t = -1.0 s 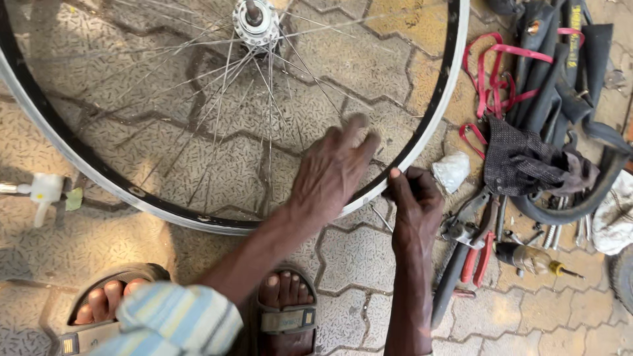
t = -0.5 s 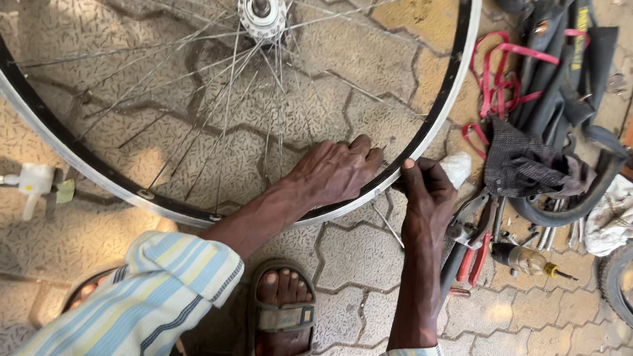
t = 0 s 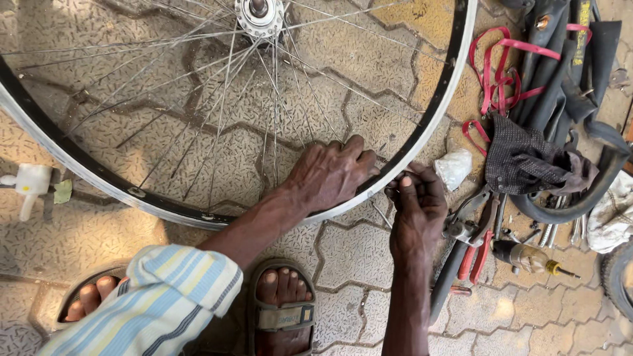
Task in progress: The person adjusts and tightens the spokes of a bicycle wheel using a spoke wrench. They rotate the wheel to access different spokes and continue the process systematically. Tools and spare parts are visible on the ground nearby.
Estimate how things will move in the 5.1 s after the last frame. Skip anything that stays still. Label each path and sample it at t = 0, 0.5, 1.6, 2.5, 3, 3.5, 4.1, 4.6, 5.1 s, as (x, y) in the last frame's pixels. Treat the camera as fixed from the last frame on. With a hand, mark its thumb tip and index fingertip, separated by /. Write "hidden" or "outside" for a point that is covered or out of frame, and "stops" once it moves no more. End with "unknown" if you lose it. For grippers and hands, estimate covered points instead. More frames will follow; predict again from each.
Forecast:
silver-rimmed spoked bicycle wheel: (258, 17) (251, 14) (250, 11) (242, 2) outside (242, 2) (247, 8) (249, 6) outside
left hand: (359, 160)/(361, 155) (357, 157)/(363, 147) (362, 158)/(365, 149) (362, 145)/(362, 139) (368, 152)/(363, 142) (368, 145)/(366, 133) (361, 143)/(363, 131) (370, 160)/(380, 133) (376, 160)/(396, 136)
right hand: (405, 176)/(410, 168) (390, 175)/(397, 167) (386, 175)/(391, 166) (389, 169)/(394, 160) (389, 168)/(394, 160) (389, 168)/(391, 158) (384, 165)/(389, 155) (387, 161)/(390, 151) (387, 156)/(389, 150)

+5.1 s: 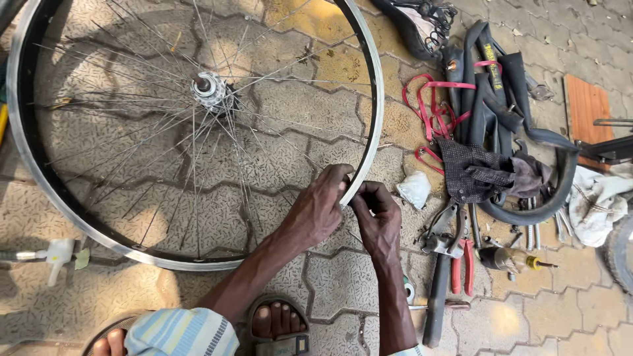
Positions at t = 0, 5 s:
silver-rimmed spoked bicycle wheel: (210, 95) outside
right hand: (352, 192)/(354, 187) (564, 25)/(537, 35)

